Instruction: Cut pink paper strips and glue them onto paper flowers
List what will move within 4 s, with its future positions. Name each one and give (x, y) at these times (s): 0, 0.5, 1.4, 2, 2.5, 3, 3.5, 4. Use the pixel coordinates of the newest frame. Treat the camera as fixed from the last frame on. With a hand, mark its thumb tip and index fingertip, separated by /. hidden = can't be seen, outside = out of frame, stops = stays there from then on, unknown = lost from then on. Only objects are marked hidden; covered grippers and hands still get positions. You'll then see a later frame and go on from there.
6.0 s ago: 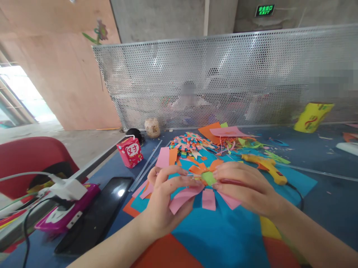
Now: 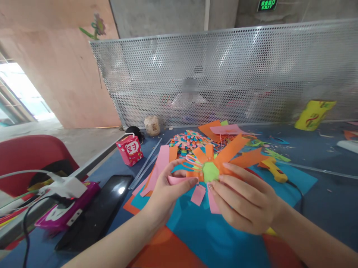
multicolored paper flower: (210, 172) (211, 172) (212, 161) (201, 178) (188, 159) (191, 161) (190, 160) (193, 162)
left hand: (195, 179)/(187, 161) (196, 178)/(187, 158) (177, 159)/(190, 174) (192, 174)/(190, 167) (188, 166)/(179, 156) (191, 167)/(183, 155) (190, 166)/(184, 158) (191, 168)/(183, 158)
right hand: (216, 202)/(216, 201) (221, 201)/(217, 201) (219, 161)/(219, 151) (211, 179)/(211, 177) (203, 181)/(200, 165) (199, 182)/(196, 182) (197, 183)/(194, 181) (201, 181)/(199, 179)

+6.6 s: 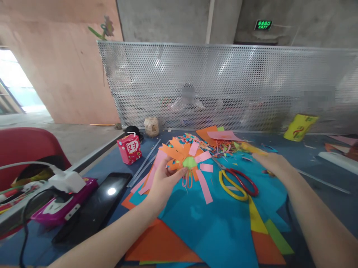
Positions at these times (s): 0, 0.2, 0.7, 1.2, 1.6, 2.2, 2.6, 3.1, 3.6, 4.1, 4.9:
multicolored paper flower: (190, 162) (189, 162) (182, 159) (180, 157) (179, 157) (181, 158) (180, 158) (178, 157) (175, 156) (179, 158) (182, 157)
yellow hot glue gun: (256, 150) (251, 136) (230, 151) (225, 153) (224, 154) (221, 154) (222, 155) (223, 154) (227, 148) (254, 159) (262, 168)
left hand: (191, 168)/(181, 156) (191, 167)/(180, 156) (183, 164)/(173, 155) (181, 161)/(170, 155) (180, 162)/(169, 156) (183, 162)/(172, 157) (181, 162)/(170, 157) (179, 161)/(170, 157) (176, 159)/(165, 156) (180, 161)/(172, 159) (182, 162)/(174, 158)
right hand: (251, 151)/(257, 157) (245, 147)/(255, 145) (225, 162)/(237, 161) (227, 165)/(235, 163) (228, 163)/(233, 163) (228, 163)/(231, 163) (228, 162)/(232, 163) (229, 161)/(234, 164) (232, 156)/(236, 151) (248, 160)/(253, 161) (206, 192)/(207, 191)

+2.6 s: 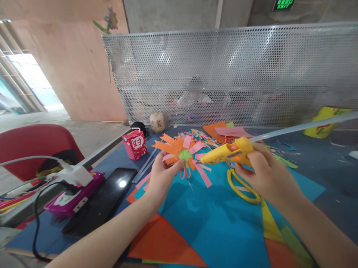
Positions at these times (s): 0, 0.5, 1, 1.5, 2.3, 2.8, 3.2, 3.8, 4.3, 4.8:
multicolored paper flower: (185, 155) (183, 154) (180, 152) (184, 155) (187, 154) (189, 155) (193, 156) (198, 159) (198, 161) (197, 164)
yellow hot glue gun: (232, 153) (233, 152) (236, 146) (267, 157) (278, 169) stops
left hand: (185, 159)/(175, 153) (183, 158)/(174, 154) (180, 156)/(170, 153) (185, 158)/(176, 156) (186, 159)/(178, 155) (188, 161)/(179, 152) (192, 163)/(181, 153) (196, 167)/(186, 155) (197, 168)/(187, 154) (194, 167)/(189, 167)
right hand: (238, 161)/(242, 162) (239, 160)/(246, 163) (243, 155)/(248, 149) (260, 158)/(266, 159) (213, 193)/(213, 191) (213, 192)/(218, 201) (212, 178)/(214, 190) (210, 174)/(212, 190) (209, 173)/(213, 190) (220, 165)/(220, 156)

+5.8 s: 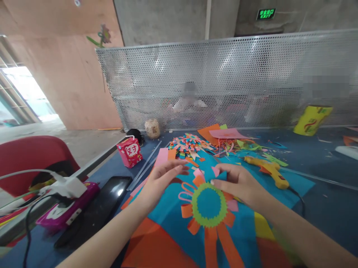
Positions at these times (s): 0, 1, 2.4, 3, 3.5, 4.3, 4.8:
multicolored paper flower: (209, 203) (208, 208) stops
left hand: (182, 167)/(187, 165) (194, 182)/(195, 182) (197, 183)/(197, 182) (194, 180)/(197, 177) stops
right hand: (209, 181)/(215, 181) (206, 188)/(213, 190) (205, 190)/(211, 192) stops

